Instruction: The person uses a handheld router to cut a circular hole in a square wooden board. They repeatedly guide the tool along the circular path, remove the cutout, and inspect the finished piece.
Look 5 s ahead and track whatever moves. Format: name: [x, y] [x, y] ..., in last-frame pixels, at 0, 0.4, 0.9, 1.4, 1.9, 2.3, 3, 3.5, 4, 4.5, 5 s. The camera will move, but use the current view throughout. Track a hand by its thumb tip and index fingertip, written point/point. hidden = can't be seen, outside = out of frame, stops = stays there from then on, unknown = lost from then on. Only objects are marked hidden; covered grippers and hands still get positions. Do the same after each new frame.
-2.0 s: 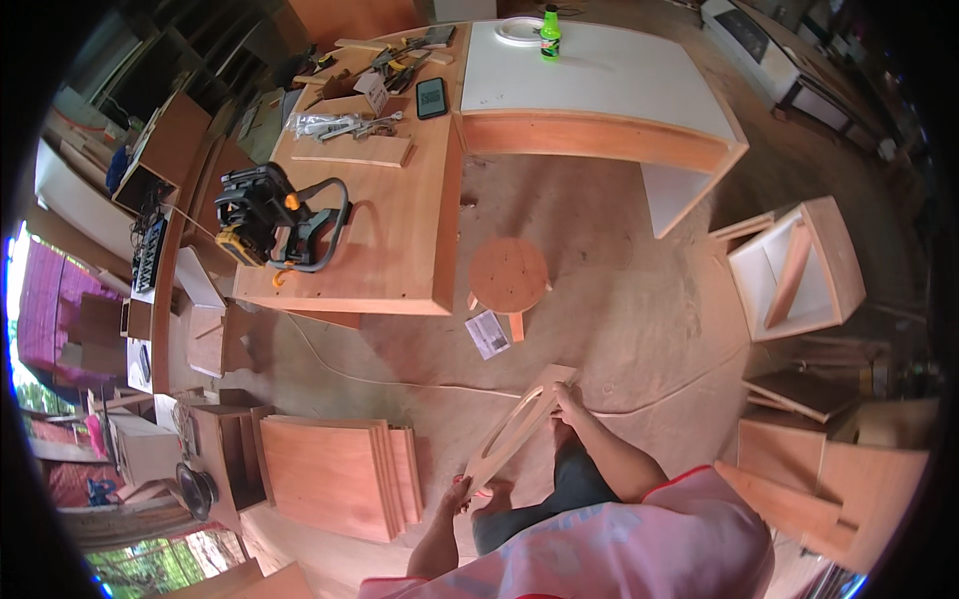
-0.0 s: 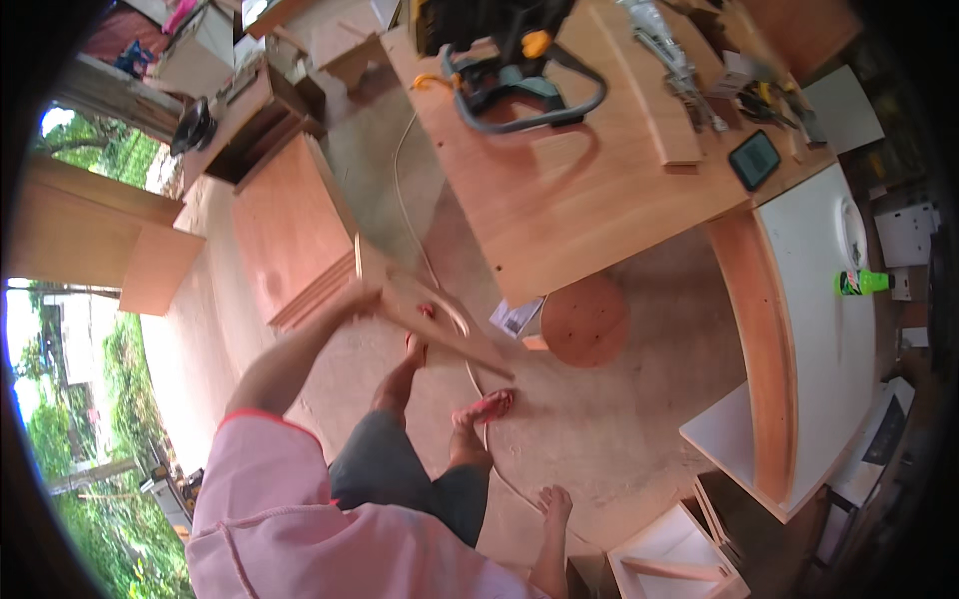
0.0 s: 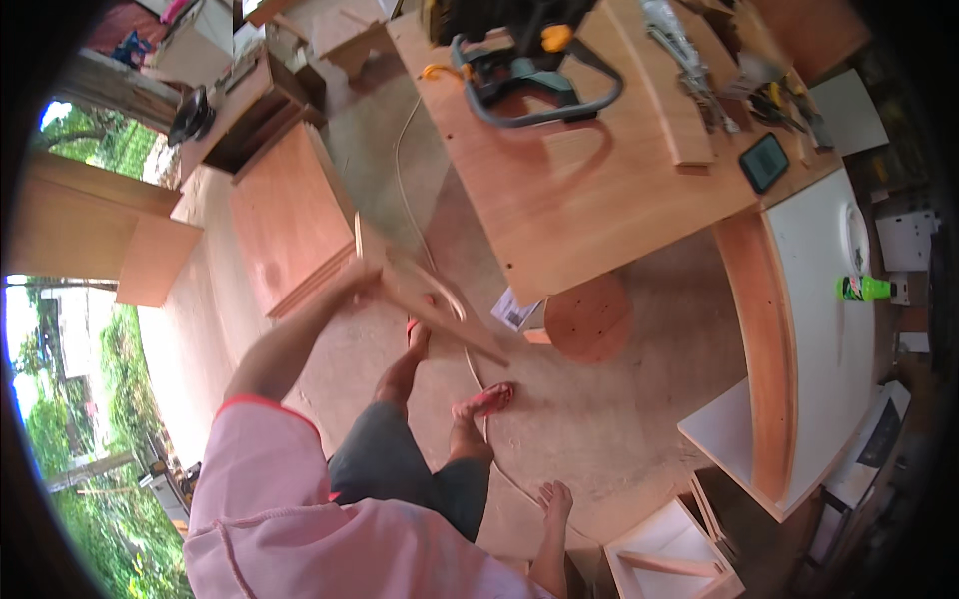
square plywood board with circular hole: [429, 294] [410, 170] [442, 147] stops
left hand: [379, 275]/[381, 283] [389, 150]/[381, 145] [449, 175]/[437, 179] [375, 317]/[375, 322] [355, 351]/[354, 353] [381, 255]/[398, 242] [385, 251]/[388, 250] [390, 289]/[421, 281] [396, 254]/[397, 250] [279, 338]/[276, 345] [303, 416]/[305, 414]
right hand: [556, 484]/[555, 480] [512, 495]/[507, 490] [503, 441]/[510, 445] [486, 408]/[492, 410] [486, 377]/[488, 383] [422, 269]/[431, 269] [421, 291]/[430, 291] [429, 283]/[439, 283] [436, 287]/[442, 293] [504, 424]/[515, 420] [414, 480]/[412, 484]

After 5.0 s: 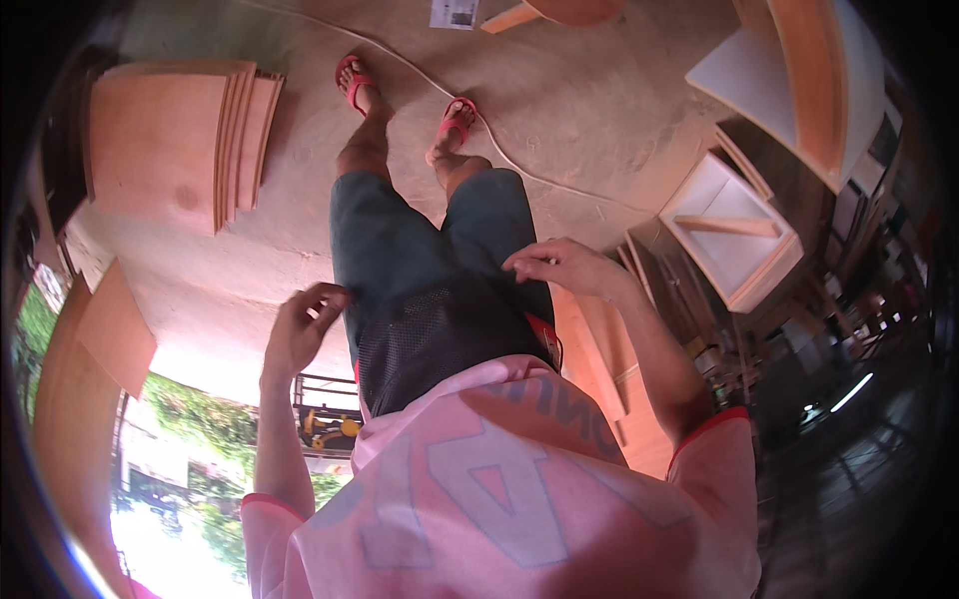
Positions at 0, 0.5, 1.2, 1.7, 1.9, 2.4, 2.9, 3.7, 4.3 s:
left hand: [344, 300]/[342, 294] [400, 334]/[390, 331] [448, 320]/[413, 319] [432, 318]/[407, 321] [427, 318]/[402, 321] [424, 317]/[397, 320] [388, 329]/[390, 320] [427, 294]/[391, 316] [438, 268]/[419, 284]
right hand: [516, 263]/[509, 266] [536, 326]/[489, 325] [542, 334]/[501, 343] [546, 325]/[504, 342] [542, 324]/[502, 343] [543, 326]/[499, 343] [520, 335]/[491, 344] [531, 281]/[493, 293] [556, 252]/[518, 261]

